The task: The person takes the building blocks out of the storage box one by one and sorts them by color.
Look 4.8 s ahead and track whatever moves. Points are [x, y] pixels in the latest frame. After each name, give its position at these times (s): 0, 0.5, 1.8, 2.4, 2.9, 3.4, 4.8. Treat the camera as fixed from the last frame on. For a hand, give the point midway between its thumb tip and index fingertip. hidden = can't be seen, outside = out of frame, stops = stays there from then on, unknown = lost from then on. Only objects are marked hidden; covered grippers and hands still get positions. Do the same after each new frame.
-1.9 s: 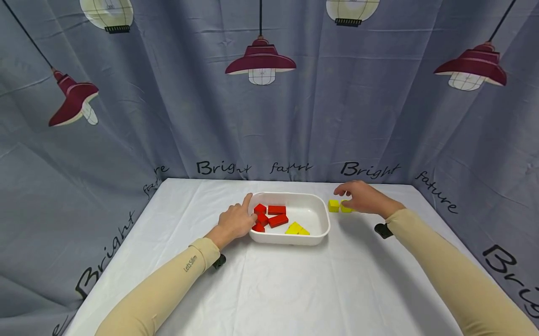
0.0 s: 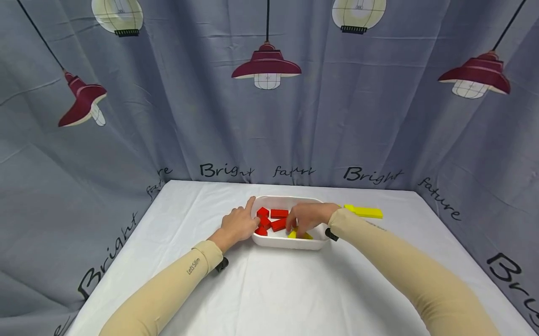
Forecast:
yellow building block: [292, 234] [292, 232] [298, 218] [312, 205] [327, 200] [342, 203] [364, 217]
right hand: [299, 237] [300, 235] [304, 222] [319, 207] [333, 200] [349, 204] [369, 219]

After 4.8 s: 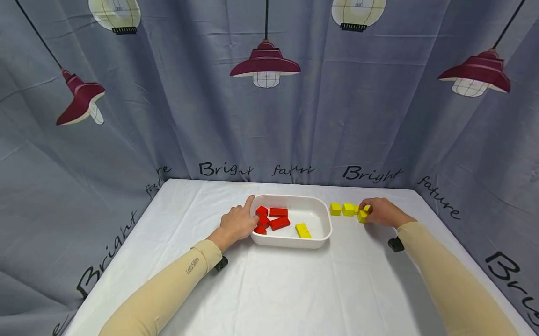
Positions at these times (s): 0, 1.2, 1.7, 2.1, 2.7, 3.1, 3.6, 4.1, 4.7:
right hand: [368, 218] [371, 209] [360, 205] [350, 206] [335, 206] [324, 209] [311, 214] [304, 220] [303, 228]

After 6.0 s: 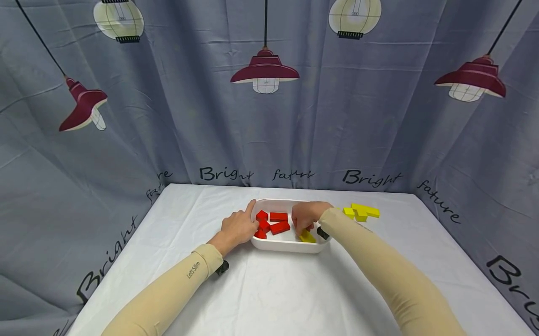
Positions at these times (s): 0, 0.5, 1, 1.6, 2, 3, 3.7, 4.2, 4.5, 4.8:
yellow rectangular block: [307, 236] [307, 232] [315, 224] [334, 217] [347, 218] [378, 222] [377, 217] stops
right hand: [304, 234] [304, 227] [312, 221] [332, 213] [347, 213] [379, 218] [381, 214] stops

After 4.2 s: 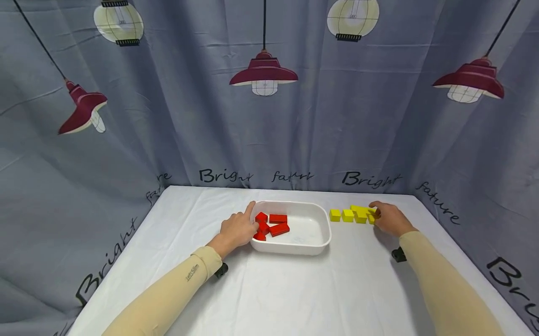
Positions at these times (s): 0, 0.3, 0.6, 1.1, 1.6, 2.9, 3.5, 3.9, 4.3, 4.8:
right hand: [381, 216] [381, 215] [380, 215] [379, 216] [373, 209] [311, 217] [295, 224] [291, 226] stops

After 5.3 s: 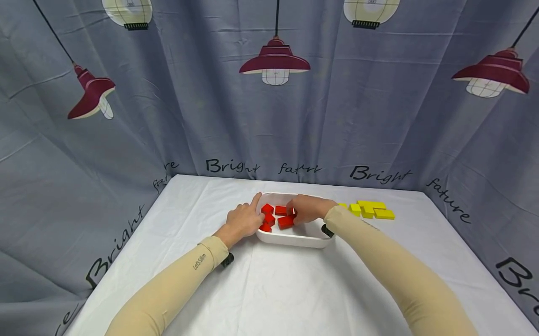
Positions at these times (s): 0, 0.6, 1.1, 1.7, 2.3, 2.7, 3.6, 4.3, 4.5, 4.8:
red rectangular block: [287, 222] [300, 218] [318, 219] [334, 221] [351, 222] [359, 230] [357, 239] stops
right hand: [298, 220] [312, 219] [333, 220] [349, 223] [365, 225] [370, 233] [366, 242] [354, 222] [347, 217] [337, 216]

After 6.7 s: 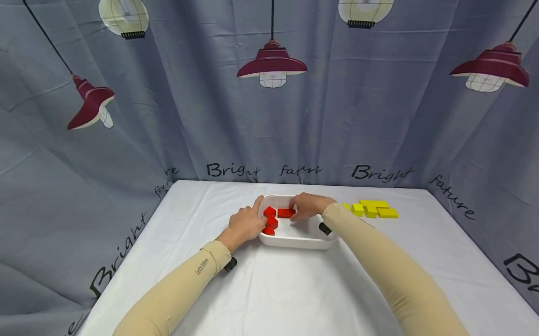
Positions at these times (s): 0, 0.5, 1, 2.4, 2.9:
red rectangular block: [286, 214] [286, 215] [285, 215] [288, 210] [296, 206]
right hand: [297, 217] [298, 218] [298, 219] [302, 216] [309, 210]

